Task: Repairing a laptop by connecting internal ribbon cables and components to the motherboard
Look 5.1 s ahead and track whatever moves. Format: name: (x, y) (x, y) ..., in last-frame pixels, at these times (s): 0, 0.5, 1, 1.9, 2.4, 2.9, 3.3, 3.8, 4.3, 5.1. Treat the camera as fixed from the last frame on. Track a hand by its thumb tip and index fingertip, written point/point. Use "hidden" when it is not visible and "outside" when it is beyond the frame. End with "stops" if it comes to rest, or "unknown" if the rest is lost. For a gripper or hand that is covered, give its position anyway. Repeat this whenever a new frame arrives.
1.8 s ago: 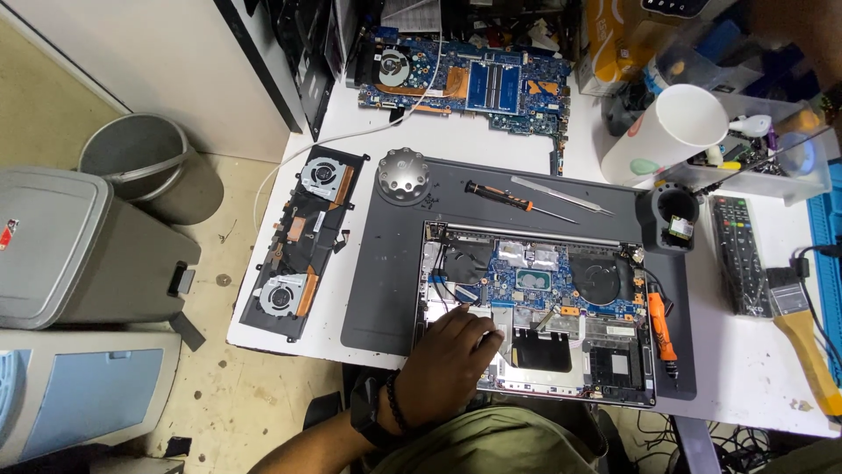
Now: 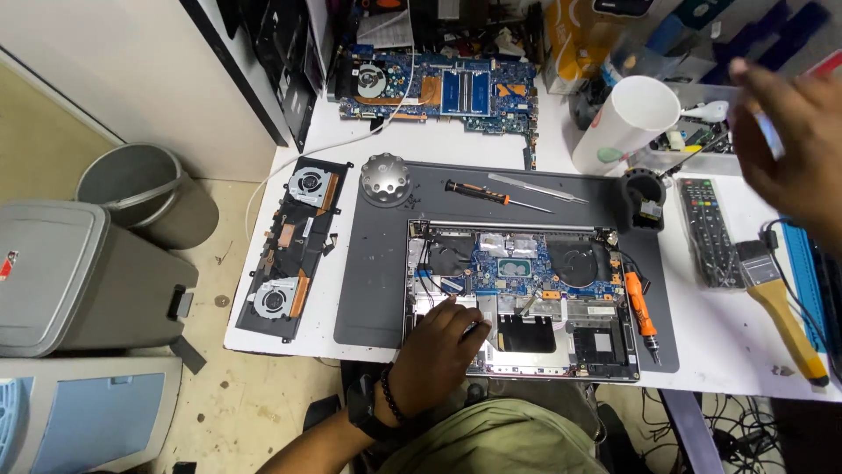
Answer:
silver flat ribbon cable with blue tip: (488, 312) (488, 312) (488, 312) (488, 312) (498, 305) (502, 306) (494, 302) (505, 301) (503, 309) (500, 323)
left hand: (460, 343)/(486, 326) (476, 333)/(491, 325) (472, 317)/(482, 302) (500, 327)/(491, 310) (528, 330)/(487, 286) (501, 332)/(496, 307) (497, 328)/(495, 319) (485, 298)/(494, 283) (488, 296)/(503, 283) (460, 317)/(502, 299)
right hand: (738, 112)/(734, 65) (657, 312)/(659, 272) (648, 295)/(660, 284) (674, 323)/(675, 321) (622, 349)/(626, 342) (520, 322)/(514, 309) (517, 319)/(500, 304) (510, 331)/(501, 319) (508, 331)/(503, 318) (524, 349)/(507, 335)

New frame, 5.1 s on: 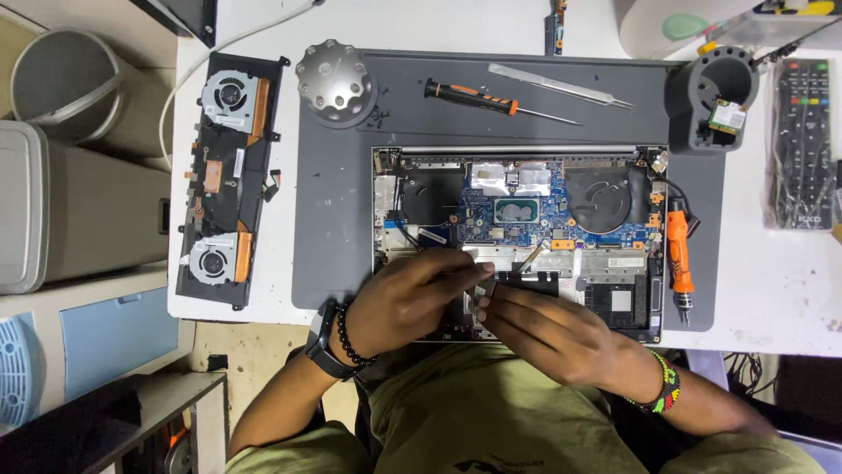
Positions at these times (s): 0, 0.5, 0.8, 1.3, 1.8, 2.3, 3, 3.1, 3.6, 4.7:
silver flat ribbon cable with blue tip: (483, 288) (487, 283) (485, 274) (480, 287) (477, 284) (476, 277) (474, 267) (475, 264) stops
left hand: (434, 282)/(483, 269) (461, 292)/(487, 277) (475, 296)/(484, 277) (478, 292)/(472, 271) (465, 231)/(459, 245) (461, 224)/(463, 229) (450, 244)/(457, 233) stops
right hand: (505, 339)/(486, 317) (507, 314)/(507, 293) (505, 299)/(496, 276) (505, 290)/(496, 277) (503, 289)/(499, 273) (505, 273)/(498, 257) (497, 260)/(497, 255) (501, 266)/(501, 259) (511, 268)/(503, 254) (506, 257)/(519, 257)

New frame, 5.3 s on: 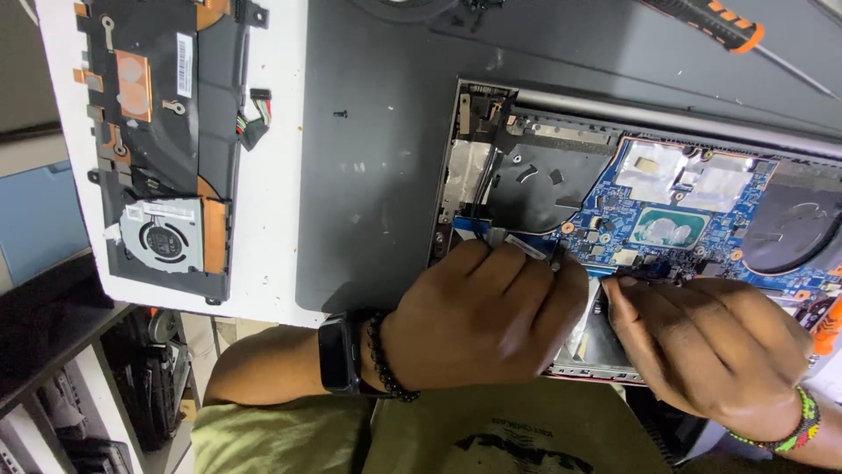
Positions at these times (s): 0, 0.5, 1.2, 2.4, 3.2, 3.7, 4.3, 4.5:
silver flat ribbon cable with blue tip: (591, 305) (590, 305) (578, 302) (592, 323) (592, 332) (600, 336) (596, 319) (595, 312)
left hand: (572, 284)/(571, 262) (581, 302)/(558, 297) (572, 418)/(577, 302) (569, 458)/(561, 297) (582, 450)/(562, 311) (594, 418)/(604, 379) (583, 404)/(591, 348) (573, 425)/(544, 331)
right hand: (609, 285)/(639, 298) (613, 286)/(635, 293) (608, 283)/(632, 290) (630, 306)/(654, 309) (634, 319)/(655, 314) (632, 335)/(642, 316) (607, 353)/(587, 337) (605, 359)/(583, 335)

